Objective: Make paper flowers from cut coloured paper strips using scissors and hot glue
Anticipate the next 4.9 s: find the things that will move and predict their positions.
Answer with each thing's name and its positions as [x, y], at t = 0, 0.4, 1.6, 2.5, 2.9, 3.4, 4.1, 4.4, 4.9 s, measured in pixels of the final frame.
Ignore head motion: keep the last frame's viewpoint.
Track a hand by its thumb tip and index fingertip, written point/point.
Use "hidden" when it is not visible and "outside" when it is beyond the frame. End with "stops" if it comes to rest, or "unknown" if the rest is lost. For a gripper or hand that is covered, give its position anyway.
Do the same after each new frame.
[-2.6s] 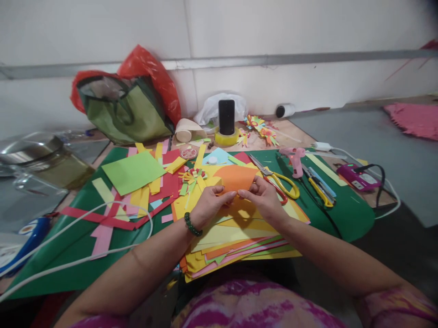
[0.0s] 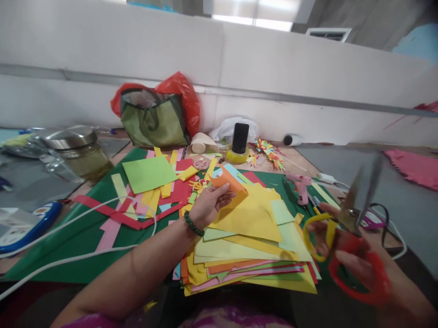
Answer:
large scissors with red and yellow handles: [279, 225] [279, 241] [272, 239] [270, 239] [272, 239] [273, 239] [274, 239] [275, 241] [284, 240]
left hand: [232, 184]/[228, 189] [231, 182]/[230, 187] [234, 186]/[233, 192] [233, 187]/[233, 195] [234, 189]/[234, 195] [238, 191]/[237, 197] [241, 194]/[241, 200] [243, 195]/[242, 200] [238, 189]/[229, 202]

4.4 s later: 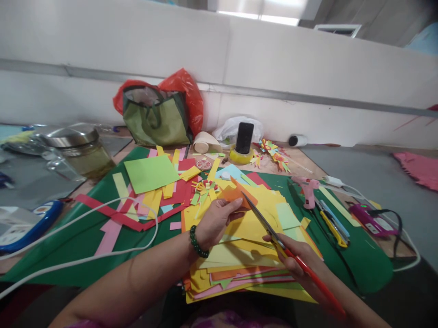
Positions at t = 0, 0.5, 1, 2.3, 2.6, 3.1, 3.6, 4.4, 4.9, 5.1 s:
large scissors with red and yellow handles: [283, 249] [292, 248] [294, 251] [293, 255] [292, 256] [294, 259] [291, 262] [289, 260] [285, 260] [284, 260]
orange paper sheet: [239, 196] [239, 197] [243, 200] [254, 204] [255, 206] [257, 208] [263, 218] [269, 223] stops
left hand: [249, 199]/[247, 203] [244, 192]/[234, 206] [246, 198]/[239, 206] [247, 216]/[236, 219] [247, 217]/[237, 222] [249, 219]/[235, 225] [246, 227]/[235, 229] [254, 230]/[245, 231] stops
right hand: [283, 259]/[260, 243] [297, 262]/[270, 238] [300, 270]/[272, 249] [309, 275]/[276, 264] [310, 278]/[275, 262] [312, 283]/[271, 263] [296, 281]/[267, 260] [312, 289]/[261, 254] [299, 280]/[263, 257] [301, 280]/[260, 255]

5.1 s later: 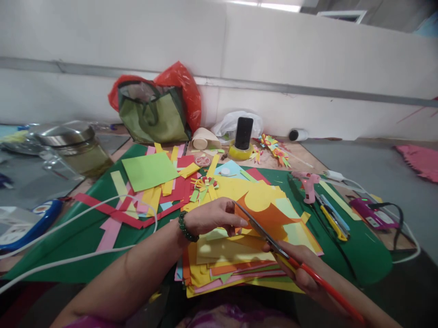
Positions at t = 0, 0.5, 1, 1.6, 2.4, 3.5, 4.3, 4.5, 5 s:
large scissors with red and yellow handles: [283, 254] [294, 236] [280, 172] [262, 193] [257, 198] stops
orange paper sheet: [267, 221] [265, 221] [284, 213] [296, 218] stops
small orange paper cutout: hidden [238, 218] [229, 188] [223, 183] [239, 199] [241, 198] stops
left hand: [254, 228]/[246, 228] [251, 217]/[252, 206] [235, 186]/[231, 183] [229, 179]/[221, 178] [246, 199]/[244, 201] [246, 195]/[241, 199] [246, 199]/[241, 197] [247, 201]/[243, 199] [250, 205]/[246, 200]
right hand: [300, 274]/[259, 250] [296, 248]/[273, 230] [267, 176]/[271, 173] [262, 200]/[256, 188] [242, 199]/[245, 205] [244, 201]/[242, 202] [241, 198]/[245, 204] stops

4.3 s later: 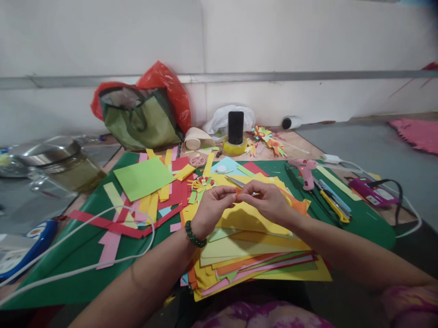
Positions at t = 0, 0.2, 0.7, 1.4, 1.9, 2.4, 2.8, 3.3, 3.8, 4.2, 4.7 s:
small orange paper cutout: [237, 194] [239, 195] [240, 195] [238, 198] [240, 198] [241, 197] [243, 202] stops
left hand: [243, 195]/[238, 194] [244, 197]/[241, 195] [248, 200]/[243, 196] [245, 198]/[236, 189] [245, 201]/[242, 193] [243, 199]/[240, 203] [244, 203]/[243, 208] [249, 203]/[242, 209] [250, 200]/[240, 205] [250, 201]/[244, 204] [245, 203]/[244, 209]
right hand: [238, 194]/[243, 200] [239, 193]/[244, 200] [240, 193]/[246, 201] [238, 195]/[244, 193] [238, 195]/[245, 189] [242, 195]/[242, 196] [244, 200]/[248, 206] [244, 196]/[245, 202] [241, 198]/[246, 204] stops

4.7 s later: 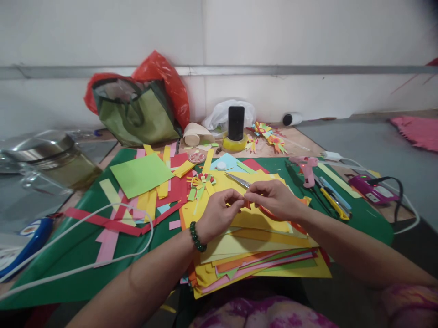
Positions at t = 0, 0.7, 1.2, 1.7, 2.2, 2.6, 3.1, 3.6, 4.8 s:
small orange paper cutout: [244, 200] [243, 194] [241, 192] [243, 192] [244, 195] [242, 197] [240, 196] [237, 194] [235, 188]
left hand: [246, 200]/[244, 207] [249, 195]/[242, 198] [243, 186]/[241, 198] [247, 192]/[243, 191] [251, 196]/[243, 197] [252, 201]/[241, 193] [244, 193]/[239, 198] [241, 187]/[233, 192] [243, 187]/[232, 191]
right hand: [243, 194]/[248, 204] [241, 201]/[241, 192] [246, 193]/[246, 197] [244, 194]/[245, 197] [241, 199]/[244, 203] [243, 196]/[245, 203] [241, 199]/[243, 205] [236, 199]/[241, 200] [267, 199]/[265, 197]

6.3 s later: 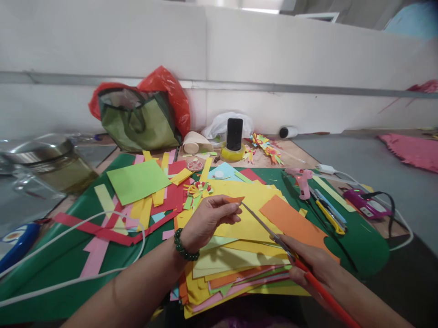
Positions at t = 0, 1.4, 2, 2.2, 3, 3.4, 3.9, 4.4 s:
large scissors with red and yellow handles: [289, 251] [289, 257] [290, 258] [292, 259] [294, 262] stops
small orange paper cutout: [235, 200] [239, 206] [241, 207] [241, 208] [242, 212] stops
left hand: [243, 205]/[238, 207] [246, 209]/[241, 212] [248, 212]/[242, 215] [248, 214]/[242, 215] [247, 218]/[241, 220] [248, 219]/[241, 223] stops
right hand: [281, 266]/[265, 238] [283, 268]/[262, 245] [288, 268]/[266, 251] [288, 267]/[266, 250] [286, 272]/[267, 253] [288, 276]/[268, 251] [285, 274]/[271, 262] [288, 279]/[266, 251]

